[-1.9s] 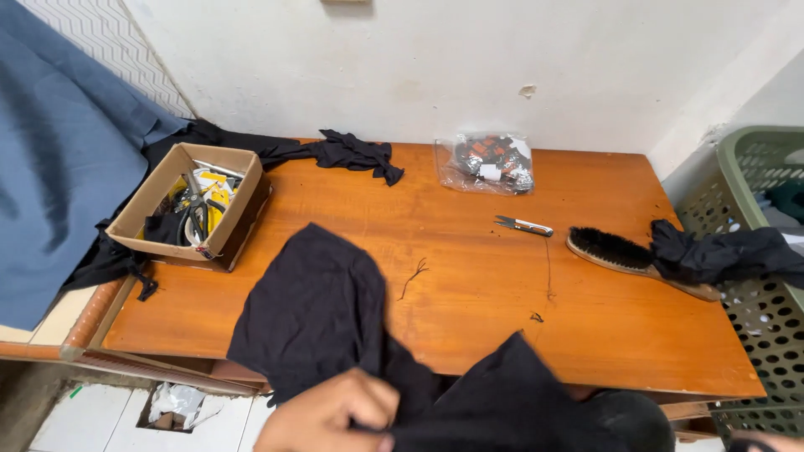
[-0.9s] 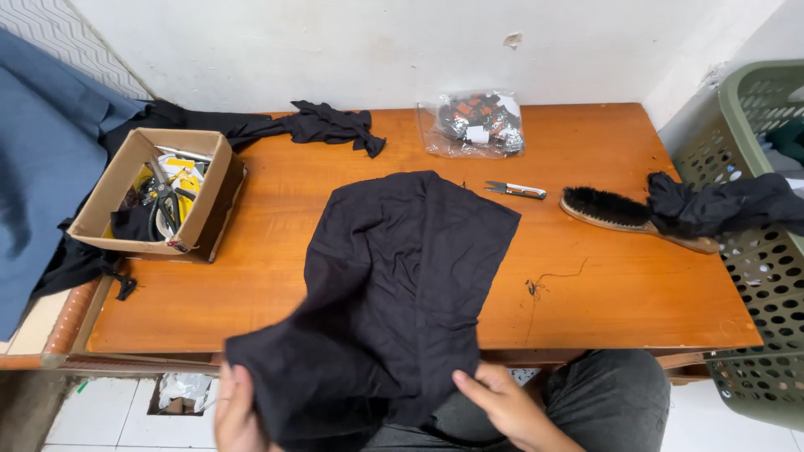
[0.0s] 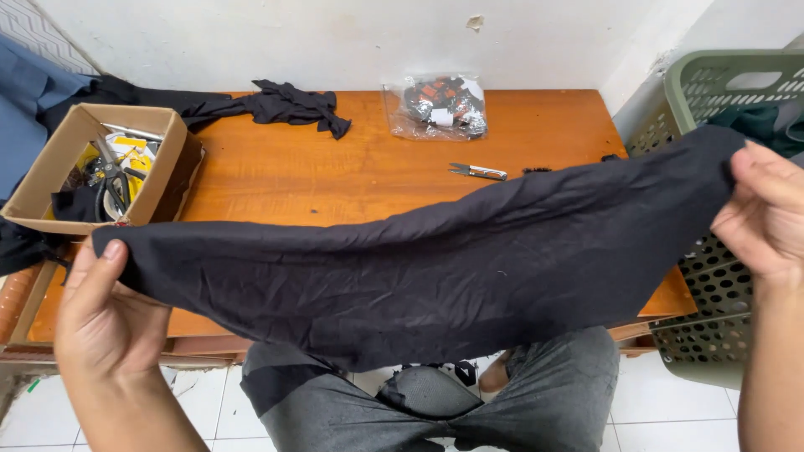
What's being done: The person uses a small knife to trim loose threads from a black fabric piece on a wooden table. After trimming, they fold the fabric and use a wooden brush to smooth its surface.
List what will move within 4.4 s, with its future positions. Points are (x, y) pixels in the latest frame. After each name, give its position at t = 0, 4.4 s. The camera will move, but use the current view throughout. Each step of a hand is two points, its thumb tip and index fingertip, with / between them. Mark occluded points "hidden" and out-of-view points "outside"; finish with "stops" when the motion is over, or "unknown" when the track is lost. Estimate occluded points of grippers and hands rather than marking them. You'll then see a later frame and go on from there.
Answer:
large black fabric piece: (421, 276) (363, 154)
left hand: (125, 248)/(121, 233) (7, 243)/(24, 241)
right hand: (733, 157)/(712, 138) (724, 234)/(692, 238)

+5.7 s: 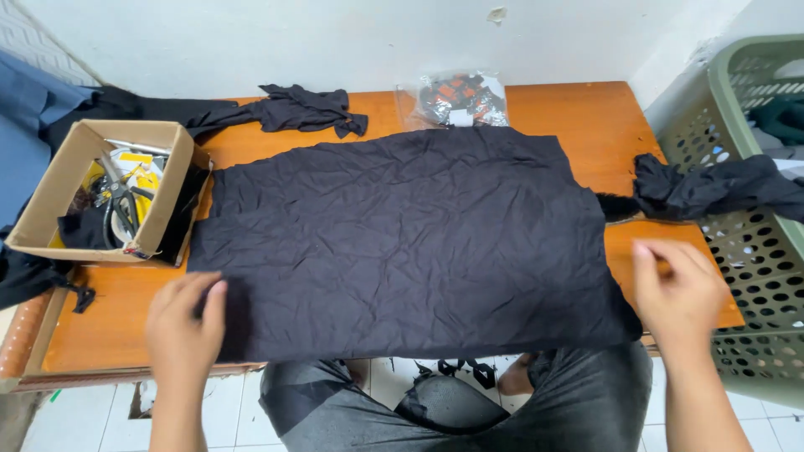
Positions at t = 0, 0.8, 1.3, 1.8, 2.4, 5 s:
large black fabric piece: (408, 249) (416, 257) (420, 250) (413, 252) (428, 244) (374, 278)
left hand: (217, 286)/(219, 278) (226, 201)/(227, 205) (246, 213)/(239, 215) (237, 217)/(227, 222) (249, 135)/(237, 132) (139, 412)/(127, 406)
right hand: (643, 247)/(638, 249) (555, 157)/(558, 160) (578, 140)/(577, 142) (572, 151)/(573, 153) (566, 106)/(570, 102) (562, 350)/(548, 350)

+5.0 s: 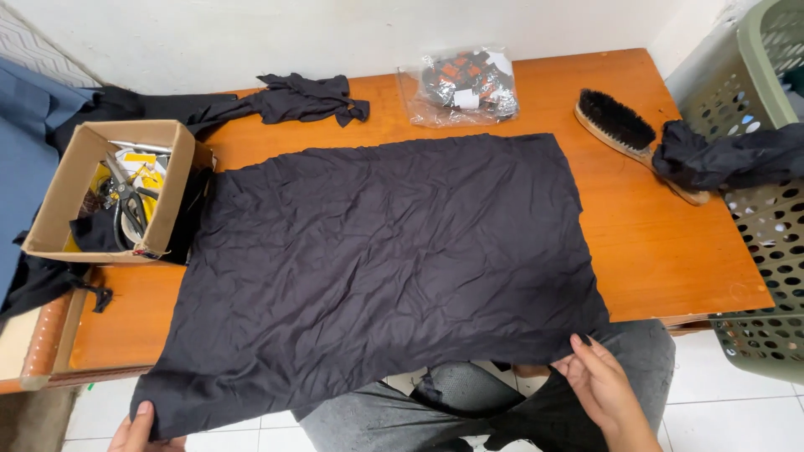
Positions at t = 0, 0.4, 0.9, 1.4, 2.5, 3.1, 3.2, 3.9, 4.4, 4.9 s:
large black fabric piece: (383, 270) (425, 293) (401, 178) (413, 205) (393, 261) (391, 259) (402, 259) (399, 258) (400, 254) (405, 253)
small metal thread snips: hidden hidden hidden hidden (505, 157) (512, 160) (517, 159) (591, 138) stops
left hand: (163, 409)/(151, 403) (172, 402)/(153, 419) (24, 131)/(28, 163) (147, 282)/(158, 298) (402, 299)/(376, 253) (415, 299)/(383, 246) (415, 299)/(382, 246) (399, 290)/(371, 240) (292, 199)/(276, 174) (264, 189)/(254, 182)
right hand: (577, 337)/(562, 338) (726, 357)/(711, 342) (755, 66)/(773, 36) (705, 235)/(688, 230) (569, 168)/(568, 151) (517, 157)/(518, 162) (527, 154)/(529, 160) (569, 189)/(568, 177) (567, 177)/(565, 161) (570, 169)/(574, 165)

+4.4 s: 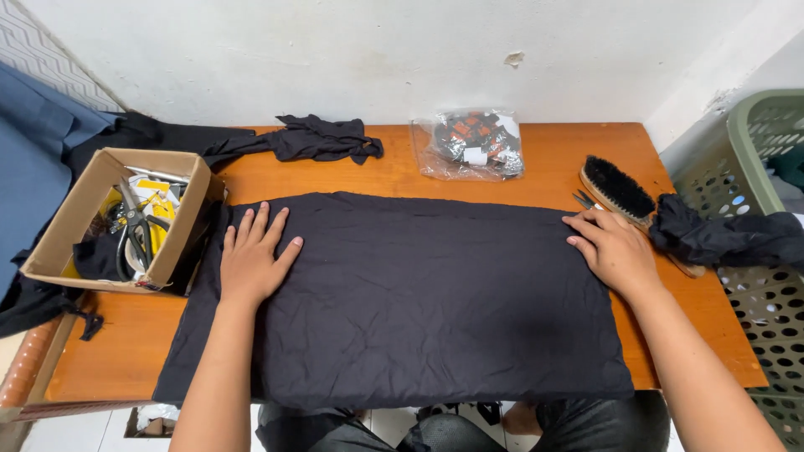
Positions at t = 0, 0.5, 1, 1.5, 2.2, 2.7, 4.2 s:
large black fabric piece: (402, 301) (407, 300) (410, 300) (441, 313) (447, 319) (451, 311) (424, 315)
left hand: (301, 238)/(286, 212) (272, 224)/(264, 217) (268, 220)/(273, 216) (305, 271)/(295, 253) (278, 281)/(258, 278) (283, 243)/(264, 247) (239, 431)/(238, 403)
right hand: (568, 239)/(567, 223) (571, 231)/(576, 228) (585, 221)/(587, 223) (621, 248)/(623, 251) (632, 251)/(634, 248) (604, 218)/(607, 217) (628, 419)/(620, 398)

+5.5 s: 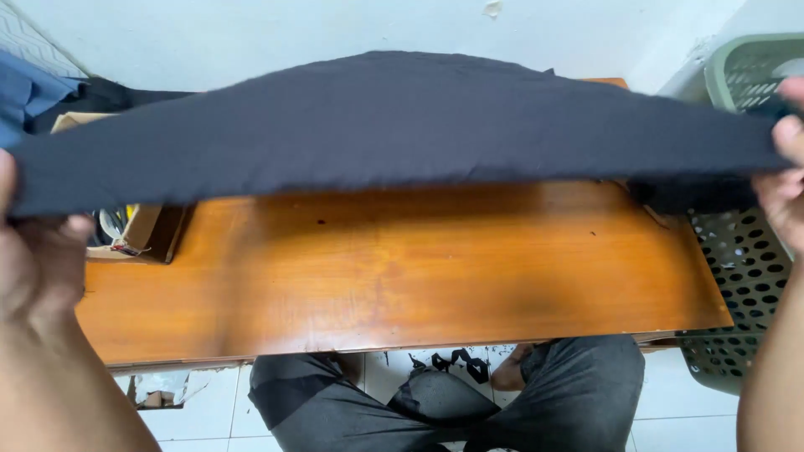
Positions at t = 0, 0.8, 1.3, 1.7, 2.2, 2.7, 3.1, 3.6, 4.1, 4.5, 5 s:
large black fabric piece: (402, 128) (412, 280) (416, 302) (418, 268) (420, 237) (422, 239) (413, 238) (426, 248) (426, 248) (426, 248) (389, 278)
left hand: (37, 183)/(34, 159) (178, 435)/(168, 384) (144, 427)/(144, 408) (123, 315)/(125, 320) (207, 183)/(200, 219) (411, 231)/(406, 196) (303, 229)/(273, 199) (281, 248)/(269, 220) (304, 329)/(297, 282) (360, 293)/(345, 256) (363, 341)/(344, 287)
right hand: (788, 131)/(763, 119) (707, 374)/(700, 340) (784, 387)/(777, 362) (742, 252)/(747, 249) (601, 159)/(606, 162) (417, 233)/(407, 199) (562, 207)/(553, 183) (530, 236)/(531, 198) (567, 299)/(558, 255) (502, 296)/(508, 247) (686, 310)/(699, 310)

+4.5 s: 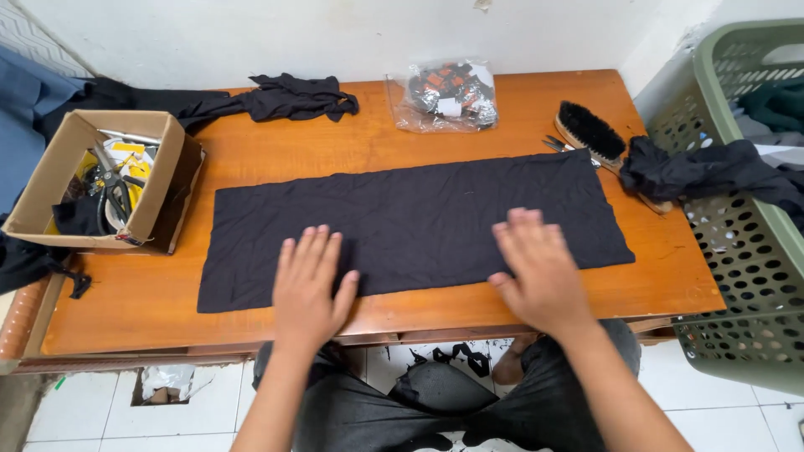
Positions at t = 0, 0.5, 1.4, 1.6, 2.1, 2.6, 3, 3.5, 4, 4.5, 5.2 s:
large black fabric piece: (412, 230) (381, 256) (370, 266) (360, 260) stops
wooden brush with black bristles: (595, 141) (595, 141) (619, 112) (621, 109) (634, 101) (468, 209) (564, 171) (541, 152) (591, 206) (594, 200) (394, 241)
left hand: (353, 272)/(338, 236) (356, 319)/(338, 267) (290, 278)/(259, 247) (366, 267)/(351, 231) (388, 269)/(365, 224) (409, 263)/(384, 222) (411, 265)/(378, 223) (412, 267)/(371, 225) (412, 262)/(371, 218) (413, 262)/(373, 219) (415, 274)/(370, 224)
right hand: (492, 275)/(498, 227) (673, 285)/(687, 286) (591, 167)/(598, 164) (621, 149)/(615, 154) (641, 121)/(642, 143) (492, 258)/(487, 274) (565, 219)/(570, 211) (550, 195)/(556, 164) (591, 258)/(608, 222) (592, 256)/(602, 220) (435, 280)/(417, 269)

